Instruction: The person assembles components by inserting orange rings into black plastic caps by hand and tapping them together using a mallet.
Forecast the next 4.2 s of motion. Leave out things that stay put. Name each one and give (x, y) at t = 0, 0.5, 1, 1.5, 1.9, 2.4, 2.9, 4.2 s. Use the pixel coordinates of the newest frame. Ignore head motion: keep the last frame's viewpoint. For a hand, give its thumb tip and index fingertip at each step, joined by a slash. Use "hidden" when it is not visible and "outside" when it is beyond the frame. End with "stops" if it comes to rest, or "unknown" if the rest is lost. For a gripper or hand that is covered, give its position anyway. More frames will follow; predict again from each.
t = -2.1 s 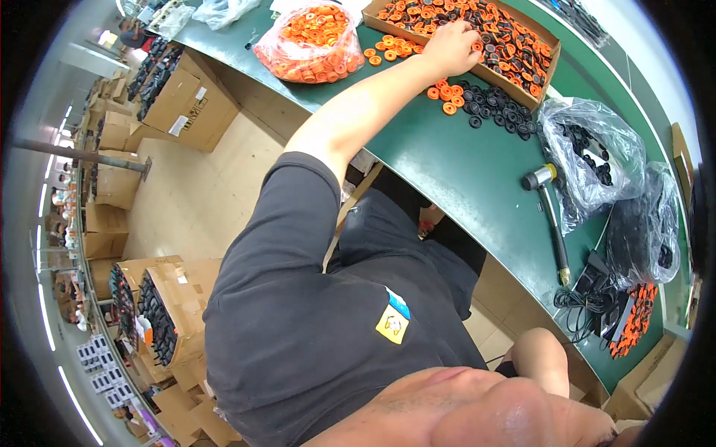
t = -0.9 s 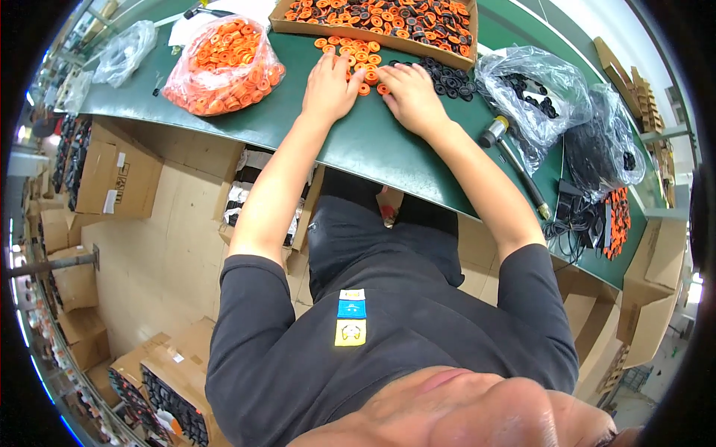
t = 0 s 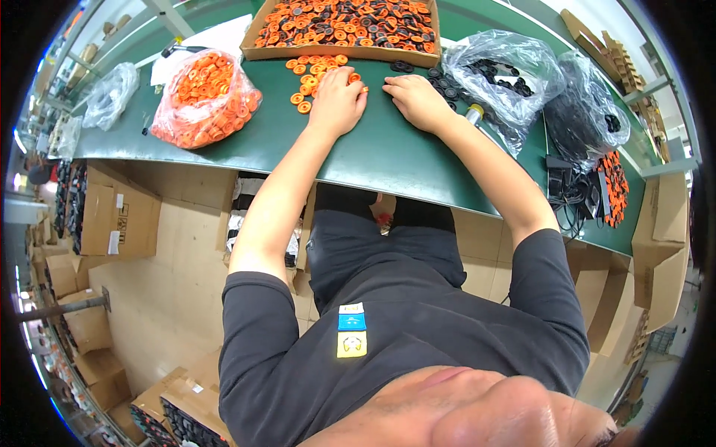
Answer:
orange plastic ring: (355, 78) (398, 89) (439, 93) (447, 96) (450, 98) stops
black plastic cap: hidden (426, 125) (455, 99) (460, 97) (459, 97) (456, 99) (452, 104) (449, 104)
left hand: (363, 92)/(359, 85) (400, 94)/(398, 88) (439, 91)/(438, 84) (446, 99)/(448, 88) (450, 104)/(454, 90) (448, 104)/(451, 92) stops
right hand: (395, 100)/(386, 88) (428, 135)/(425, 120) (452, 108)/(451, 91) (458, 107)/(464, 95) (456, 108)/(463, 90) (453, 111)/(458, 90) (451, 114)/(455, 94) (448, 115)/(451, 96)

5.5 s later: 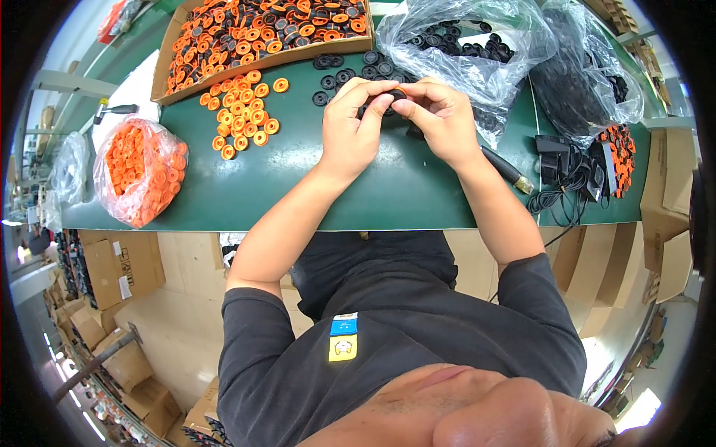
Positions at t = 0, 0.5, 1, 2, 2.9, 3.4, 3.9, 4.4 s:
mallet with black and yellow head: (491, 159) (491, 159) (491, 159) (491, 159) (445, 172) (430, 179) (428, 180) (438, 186)
orange plastic ring: (395, 96) (393, 94) (394, 95) (396, 102) (398, 162) stops
black plastic cap: (395, 95) (393, 92) (394, 93) (396, 100) (397, 160) stops
left hand: (388, 99)/(394, 86) (386, 89)/(392, 81) (383, 88)/(389, 82) (394, 93)/(395, 91) (389, 81)/(384, 76) stops
right hand: (395, 105)/(393, 92) (413, 80)/(390, 88) (410, 84)/(388, 87) (416, 78)/(408, 71) (462, 176)/(461, 171) (452, 178)/(449, 160) (444, 184)/(440, 163) (452, 190)/(444, 170)

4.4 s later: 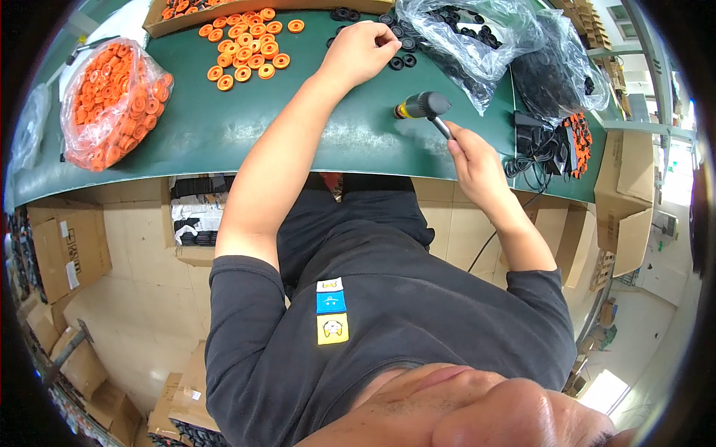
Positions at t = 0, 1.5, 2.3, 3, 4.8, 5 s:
mallet with black and yellow head: (446, 133) (493, 126) stops
orange plastic ring: (399, 113) (422, 74) (421, 74) (418, 87) hidden hidden
black plastic cap: (398, 111) (423, 72) (423, 69) (421, 83) hidden hidden
left hand: (397, 46)/(391, 44) (417, 88)/(432, 70) (416, 74)/(423, 61) (421, 86)/(425, 75) outside (296, 17)/(288, 2)
right hand: (449, 143)/(442, 125) (436, 92)/(440, 69) (424, 83)/(431, 63) (422, 91)/(431, 81) (408, 77)/(417, 88) (406, 78)/(412, 85)

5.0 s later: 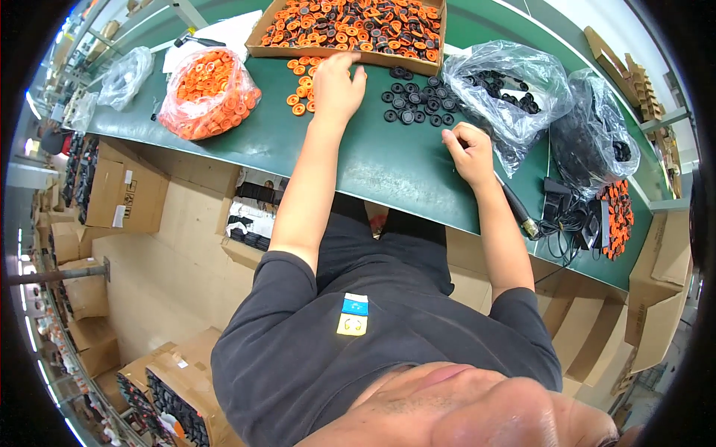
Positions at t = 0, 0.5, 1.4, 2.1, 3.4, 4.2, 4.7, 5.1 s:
orange plastic ring: (344, 101) (349, 91) (442, 116) (442, 120) stops
black plastic cap: (407, 117) (406, 117) (458, 112) (450, 115) (445, 121) stops
left hand: (361, 70)/(356, 56) (354, 106)/(357, 99) (439, 120)/(445, 106) (438, 126)/(449, 111) (440, 126)/(449, 111) (437, 119)/(442, 108) (441, 123)/(445, 114) (443, 116)/(446, 112)
right hand: (443, 134)/(449, 142) (408, 129)/(402, 112) (452, 125)/(458, 104) (447, 127)/(451, 108) (443, 132)/(449, 112) (444, 124)/(445, 114) (443, 129)/(443, 121) (447, 121)/(444, 116)

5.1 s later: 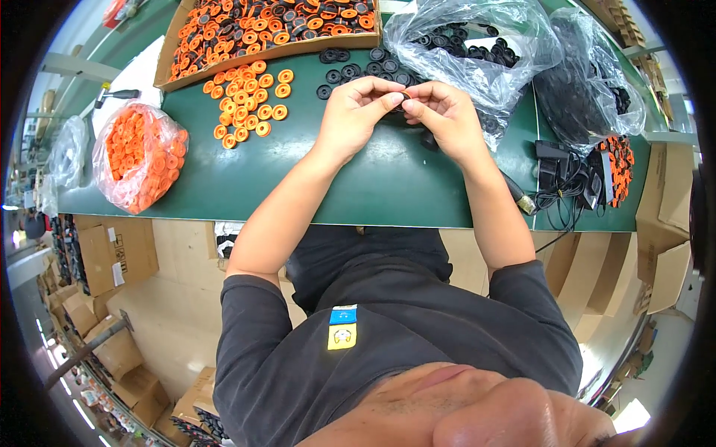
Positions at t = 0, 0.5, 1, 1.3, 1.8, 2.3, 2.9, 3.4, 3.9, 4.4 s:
mallet with black and yellow head: (507, 182) (507, 182) (470, 156) (445, 166) (444, 165) (458, 167) (477, 147) (478, 164) stops
orange plastic ring: (404, 98) (406, 124) (408, 148) (408, 148) (408, 148) (408, 148) (410, 143) (371, 76) hidden hidden
black plastic cap: (403, 101) (405, 124) (407, 145) (407, 145) (407, 145) (407, 145) (410, 141) (371, 73) hidden hidden
left hand: (399, 98)/(402, 90) (411, 114)/(411, 110) (409, 112)/(406, 106) (398, 93)/(395, 89) (399, 91)/(393, 87) (395, 89)/(391, 86) (409, 148)/(412, 131) (373, 85)/(372, 69) (282, 3)/outside (289, 112)/(282, 107)
right hand: (405, 103)/(401, 95) (439, 84)/(439, 71) (472, 157)/(479, 150) (453, 175)/(456, 170) (448, 176)/(446, 156) (456, 186)/(456, 165) (469, 164)/(468, 152) (427, 108)/(426, 97) (389, 97)/(386, 88) (397, 88)/(397, 76)

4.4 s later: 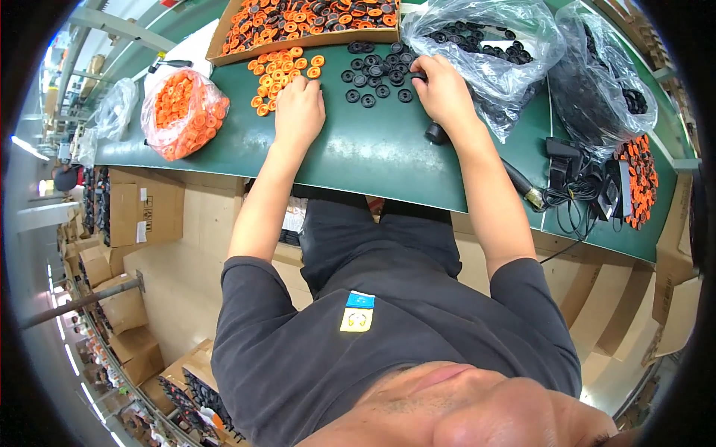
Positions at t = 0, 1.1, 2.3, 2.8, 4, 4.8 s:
left hand: (320, 93)/(315, 89) (420, 79)/(424, 66) (420, 80)/(428, 66) (418, 81)/(429, 66) (415, 70)/(422, 60) (416, 74)/(425, 66)

